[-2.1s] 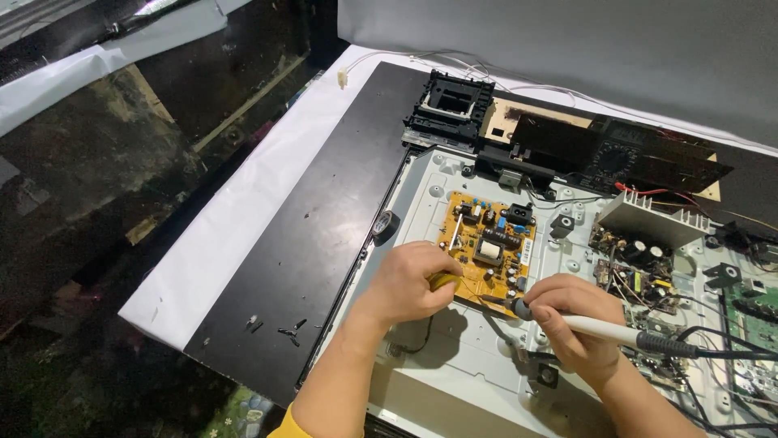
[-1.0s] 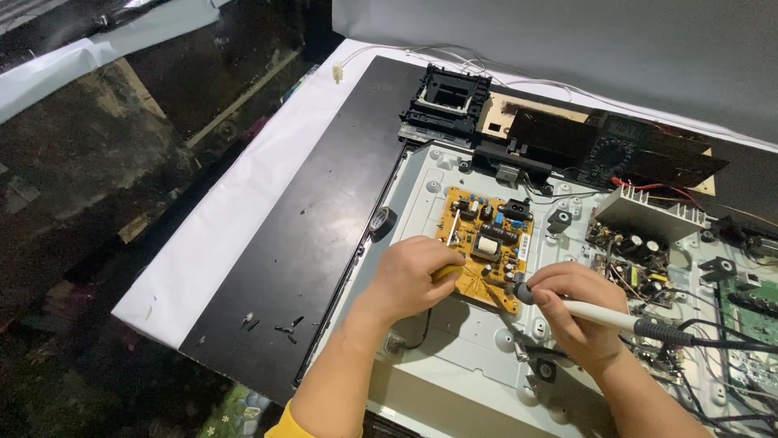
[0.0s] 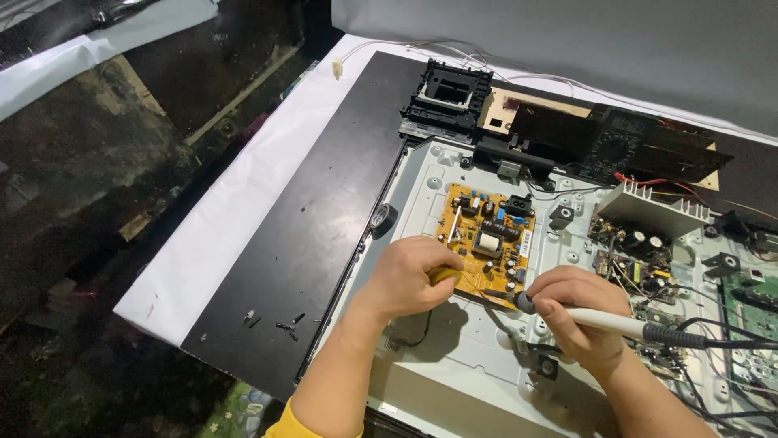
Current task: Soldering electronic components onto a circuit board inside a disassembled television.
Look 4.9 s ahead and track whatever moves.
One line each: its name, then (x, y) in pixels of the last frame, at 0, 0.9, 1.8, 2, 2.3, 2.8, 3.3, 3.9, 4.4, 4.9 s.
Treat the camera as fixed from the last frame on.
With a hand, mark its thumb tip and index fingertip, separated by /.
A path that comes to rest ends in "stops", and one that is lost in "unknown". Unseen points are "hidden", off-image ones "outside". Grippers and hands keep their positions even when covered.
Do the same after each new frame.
yellow solder wire spool: (442, 276) (452, 272) (454, 276) (455, 277) (456, 279) (458, 282) stops
left hand: (450, 271)/(460, 272) (469, 268)/(471, 267) (472, 270)/(475, 271) (472, 268)/(477, 270) (474, 267)/(477, 273) (476, 271)/(476, 276) (475, 272)/(475, 276) (469, 276)/(474, 281) (461, 282)/(467, 289) (462, 282)/(469, 288)
right hand: (544, 301)/(531, 306) (549, 289)/(539, 297) (550, 287)/(539, 296) (547, 287)/(538, 294) (546, 287)/(539, 294) (553, 288)/(544, 296) (549, 288)/(541, 297) (553, 291)/(543, 299) (550, 299)/(540, 306) (549, 299)/(540, 306)

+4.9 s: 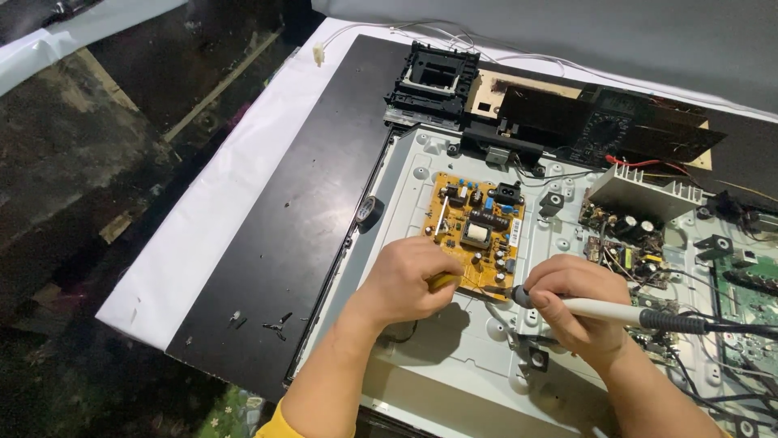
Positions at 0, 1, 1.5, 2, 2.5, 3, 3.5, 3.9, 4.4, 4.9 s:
white soldering iron: (593, 308) (626, 278) (641, 263) (635, 261) (628, 267) (611, 254) (608, 242) (612, 240) (619, 239) (639, 256)
yellow solder wire spool: (441, 281) (442, 271) (479, 264) (478, 268) (483, 270) (480, 267) (477, 258) (460, 247) (457, 250) (450, 253)
left hand: (449, 276)/(456, 282) (470, 268)/(472, 264) (486, 266)/(496, 257) (492, 270)/(497, 259) (487, 272)/(493, 271) (489, 260)/(493, 270) (493, 253)/(493, 258) (470, 246)/(473, 249) (461, 249)/(467, 249) (461, 256)/(467, 251)
right hand: (537, 293)/(529, 299) (566, 256)/(560, 281) (587, 234)/(573, 259) (582, 233)/(573, 265) (578, 248)/(566, 272) (538, 248)/(542, 264) (538, 242)/(541, 259) (539, 239)/(540, 255) (543, 241)/(544, 254) (553, 238)/(555, 257)

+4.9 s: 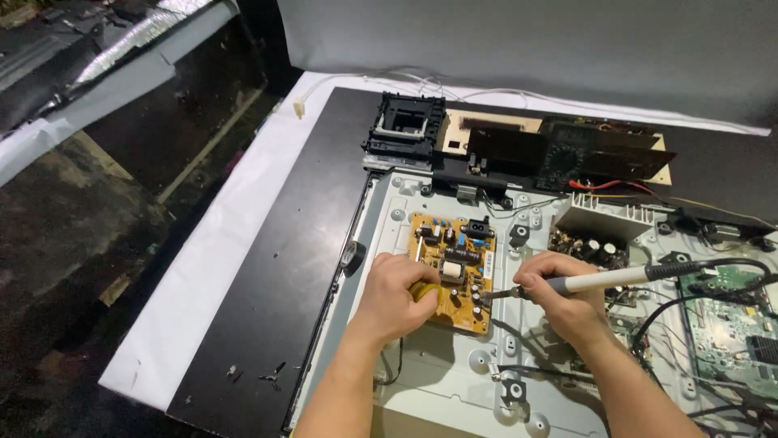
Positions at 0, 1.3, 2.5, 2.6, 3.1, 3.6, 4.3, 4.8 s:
white soldering iron: (591, 282) (571, 292) (573, 298) (568, 294) (554, 289) (566, 291) stops
yellow solder wire spool: (424, 292) (441, 303) (446, 305) (444, 303) (442, 303) (447, 305) stops
left hand: (434, 294)/(440, 289) (452, 303)/(455, 297) (455, 307)/(461, 295) (453, 309)/(459, 296) (451, 303)/(458, 297) (458, 308)/(462, 297) stops
right hand: (515, 271)/(519, 288) (499, 283)/(501, 297) (505, 284)/(510, 300) (502, 286)/(510, 298) (497, 286)/(505, 298) stops

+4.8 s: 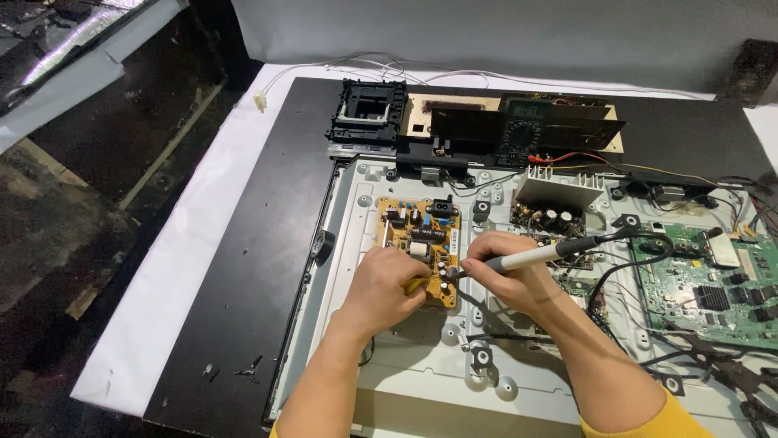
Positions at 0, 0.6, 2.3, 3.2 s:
white soldering iron: (525, 258) (528, 265) hidden outside
yellow solder wire spool: (416, 285) (414, 286) (401, 272) (404, 274)
left hand: (426, 287)/(430, 275) (425, 286)/(428, 276) (409, 269)/(412, 260) (411, 274)/(415, 264)

